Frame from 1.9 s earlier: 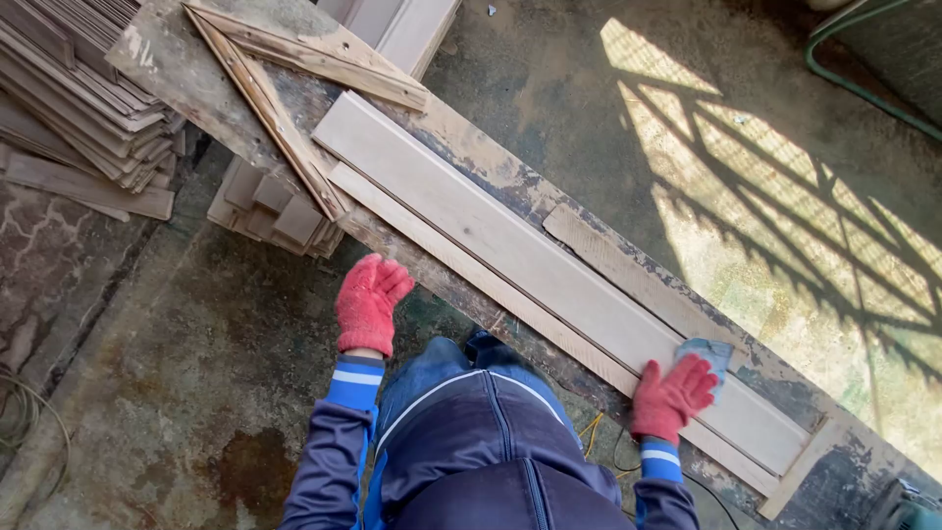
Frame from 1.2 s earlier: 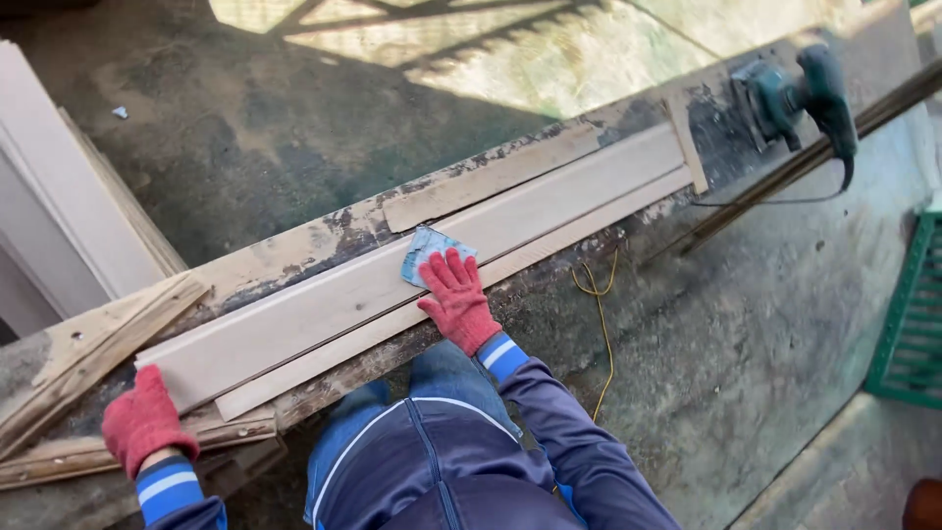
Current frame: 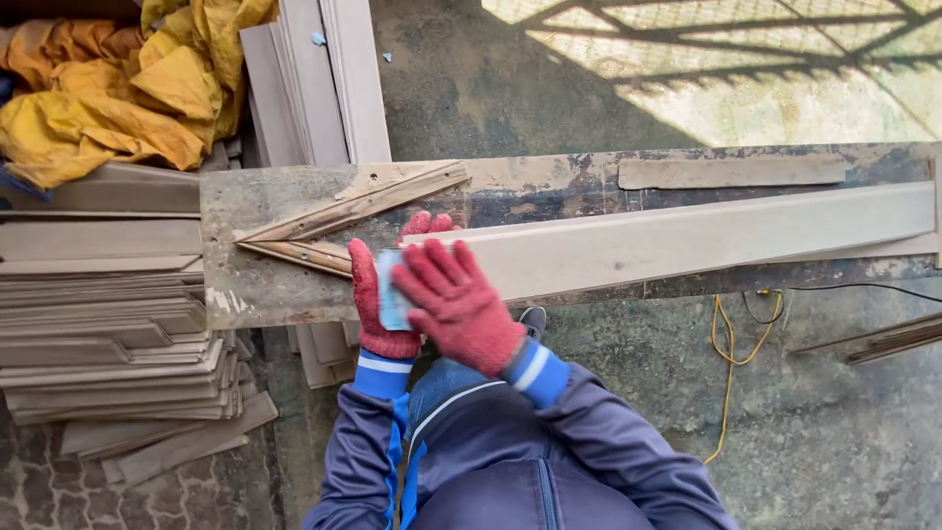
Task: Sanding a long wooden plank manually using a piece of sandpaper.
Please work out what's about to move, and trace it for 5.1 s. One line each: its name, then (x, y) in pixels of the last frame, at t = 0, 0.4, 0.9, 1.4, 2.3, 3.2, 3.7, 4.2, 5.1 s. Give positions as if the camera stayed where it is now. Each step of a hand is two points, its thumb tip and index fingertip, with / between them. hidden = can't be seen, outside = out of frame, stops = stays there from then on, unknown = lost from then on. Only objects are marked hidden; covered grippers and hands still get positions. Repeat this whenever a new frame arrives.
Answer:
long pale wooden plank: (670, 240) (652, 247) (650, 244) (644, 235) (643, 236) (639, 242) (628, 242) (623, 243) (614, 239)
light blue sandpaper piece: (395, 289) (465, 267) (446, 271) (513, 257) (461, 260) (371, 233) (358, 261) (399, 251) (393, 259)
left hand: (352, 236)/(420, 208) (346, 237)/(415, 211) (352, 230)/(413, 209) (343, 230)/(407, 206) (343, 231)/(403, 207) (339, 241)/(394, 208) (337, 248)/(394, 213) (309, 243)/(381, 198) (320, 236)/(384, 197)
right hand: (404, 317)/(388, 269) (466, 288)/(475, 237) (445, 301)/(440, 254) (506, 291)/(508, 243) (457, 291)/(453, 247) (379, 266)/(359, 224) (366, 289)/(348, 253) (429, 272)/(380, 245) (402, 283)/(378, 283)

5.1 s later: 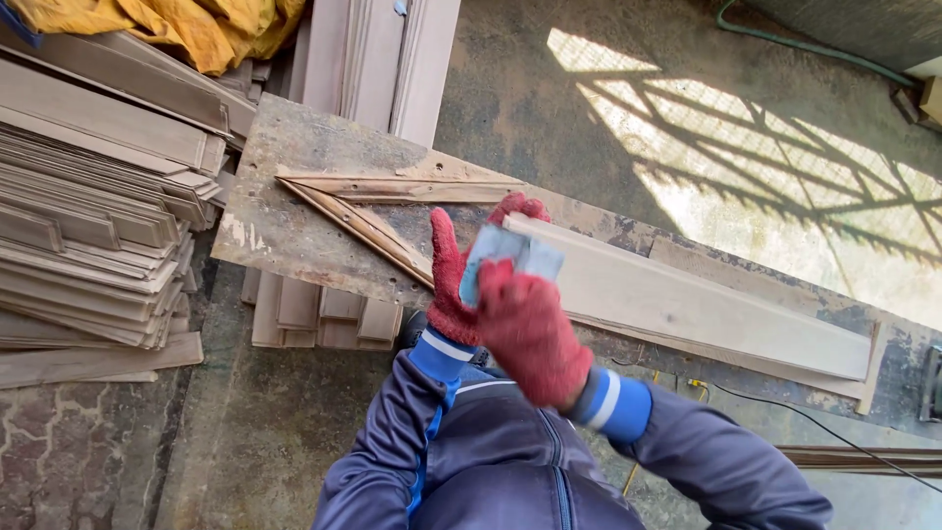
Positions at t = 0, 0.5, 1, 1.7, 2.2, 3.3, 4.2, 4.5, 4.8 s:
long pale wooden plank: (681, 308) (691, 308) (687, 313) (694, 313) (696, 318) (700, 310) (712, 319) (709, 328) (709, 329)
light blue sandpaper piece: (509, 262) (512, 256) (561, 207) (517, 275) (594, 246) (695, 305) (636, 320) (632, 331) (624, 341)
left hand: (430, 213)/(517, 200) (430, 217)/(513, 207) (429, 221)/(521, 204) (429, 217)/(524, 197) (437, 222)/(512, 210) (486, 246)/(483, 226) (486, 254)/(480, 235) (490, 259)/(484, 238) (492, 261)/(488, 239)
right hand: (510, 288)/(486, 280) (514, 286)/(493, 274) (578, 233)/(546, 219) (538, 300)/(494, 276) (615, 265)/(601, 235) (682, 332)/(692, 307) (616, 348)/(633, 315) (610, 339)/(671, 305) (610, 348)/(617, 308)

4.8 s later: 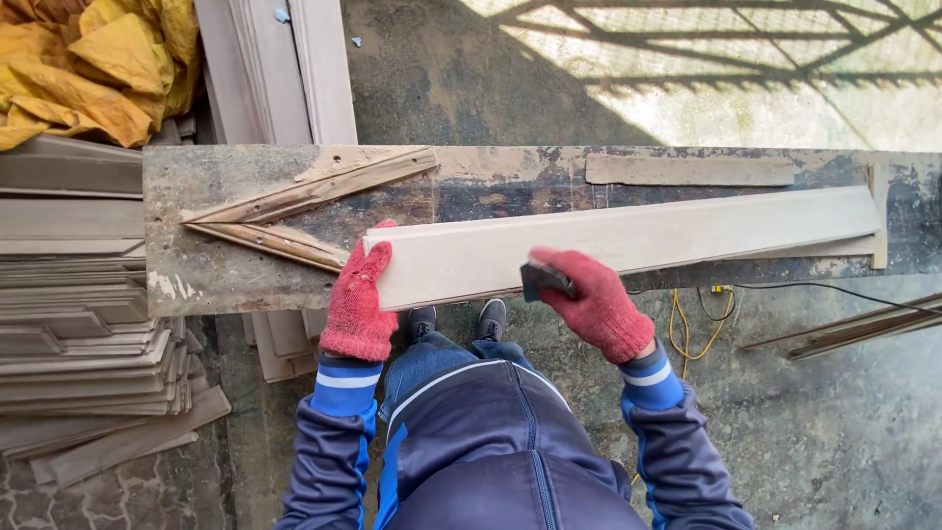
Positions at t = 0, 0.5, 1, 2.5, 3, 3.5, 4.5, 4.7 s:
long pale wooden plank: (624, 241) (612, 241) (610, 233) (611, 230) (600, 235) (604, 234) (627, 230) (623, 228)
light blue sandpaper piece: (543, 280) (503, 291) (495, 283) (500, 280) (472, 281) (438, 288) (485, 279) (612, 237)
left hand: (383, 243)/(382, 222) (382, 239)/(380, 218) (383, 233)/(380, 215) (382, 234)/(380, 220) (382, 235)/(380, 220) (385, 238)/(381, 221) (362, 251)/(375, 232) (364, 253)/(375, 235)
right hand: (533, 291)/(526, 250) (513, 291)/(515, 289) (509, 279)/(516, 277) (517, 274)/(519, 276) (488, 270)/(489, 278) (459, 278)/(453, 279) (475, 238)/(480, 193) (621, 195)/(644, 173)

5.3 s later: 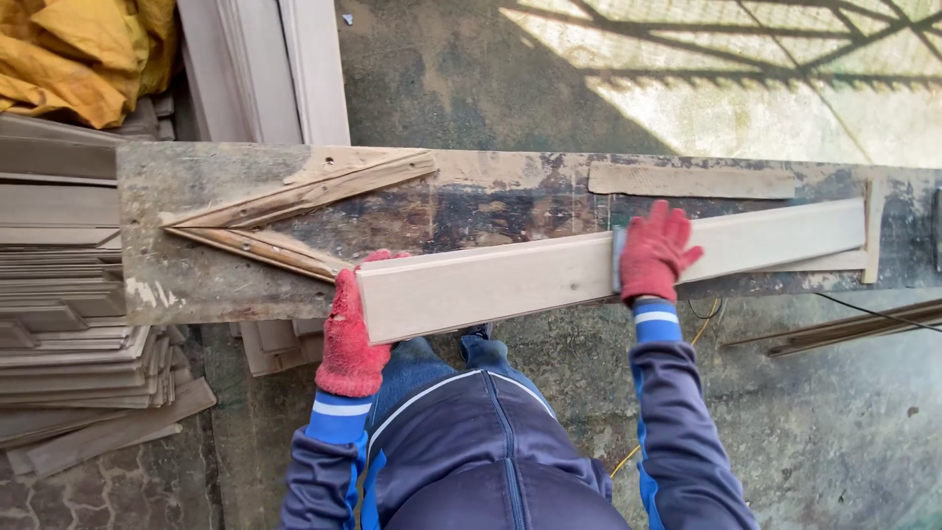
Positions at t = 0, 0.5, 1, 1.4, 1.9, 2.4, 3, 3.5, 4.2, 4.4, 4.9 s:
light blue sandpaper piece: (621, 258) (568, 252) (480, 303) (408, 333) (406, 334) (374, 319) (506, 271) (559, 269) (586, 257) (473, 312) (507, 298)
left hand: (344, 271)/(380, 251) (350, 269)/(381, 254) (320, 274)/(383, 253) (317, 276)/(381, 253) (319, 278)/(382, 252) (323, 280)/(377, 249) (310, 277)/(385, 248) (304, 280)/(386, 249) (385, 297)/(370, 268) stops
right hand: (632, 220)/(658, 200) (581, 210)/(599, 179) (472, 266)/(475, 221) (384, 301)/(377, 247) (383, 300)/(377, 246) (354, 291)/(354, 231) (504, 232)/(532, 195) (573, 221)/(594, 199) (599, 225)/(627, 203) (459, 271)/(470, 223) (504, 260)/(522, 213)

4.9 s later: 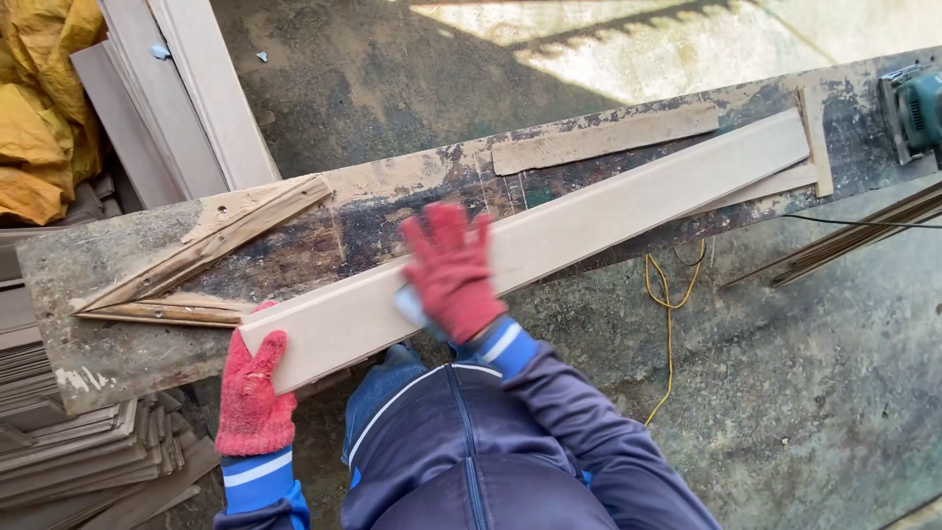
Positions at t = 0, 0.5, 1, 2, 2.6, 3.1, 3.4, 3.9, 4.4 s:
long pale wooden plank: (537, 240) (565, 240) (574, 235) (557, 236) (549, 239) (547, 239) (554, 237) (546, 245) (539, 242)
light blue sandpaper piece: (414, 306) (552, 248) (551, 251) (507, 256) (463, 270) (499, 254) (456, 276) (419, 296) (399, 276)
left hand: (278, 341)/(268, 307) (325, 327)/(287, 319) (243, 335)/(237, 332) (381, 278)/(347, 261) (377, 275)/(342, 259) (376, 276)/(340, 260) (373, 276)/(337, 261) (372, 276)/(336, 261) (363, 280)/(326, 264)
right hand: (404, 268)/(409, 217) (554, 208)/(573, 178) (550, 214)/(568, 183) (499, 250)/(499, 228) (457, 274)/(452, 248) (496, 257)/(493, 232) (458, 283)/(448, 259) (419, 309)/(406, 283) (393, 315)/(379, 288)

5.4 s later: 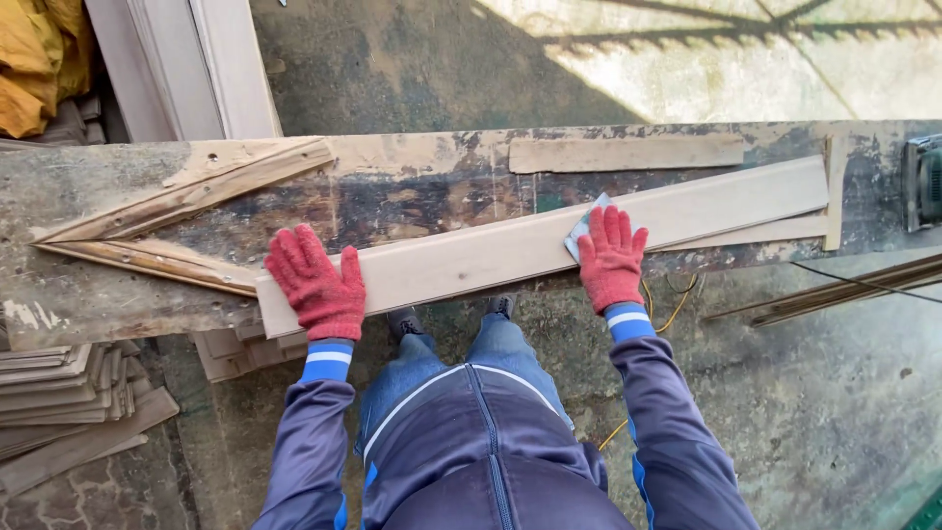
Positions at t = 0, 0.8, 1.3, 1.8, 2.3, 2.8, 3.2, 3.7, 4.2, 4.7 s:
light blue sandpaper piece: (586, 230) (638, 203) (584, 226) (557, 240) (542, 255) (562, 252) (586, 242) (582, 220) (618, 204) (604, 226)
left hand: (353, 248)/(301, 225) (448, 231)/(405, 210) (447, 232)/(404, 212) (449, 236)/(405, 214) (449, 234)/(406, 213) (447, 233)/(406, 212) (448, 232)/(403, 212) (449, 232)/(405, 211) (444, 230)/(403, 210) (386, 248)/(345, 215)
right hand: (581, 240)/(594, 209) (631, 218)/(643, 186) (577, 247)/(578, 212) (550, 264)/(548, 228) (537, 287)/(526, 252) (551, 291)/(546, 252) (561, 287)/(564, 246) (558, 265)/(563, 224) (591, 232)/(609, 199) (581, 256)/(593, 222)

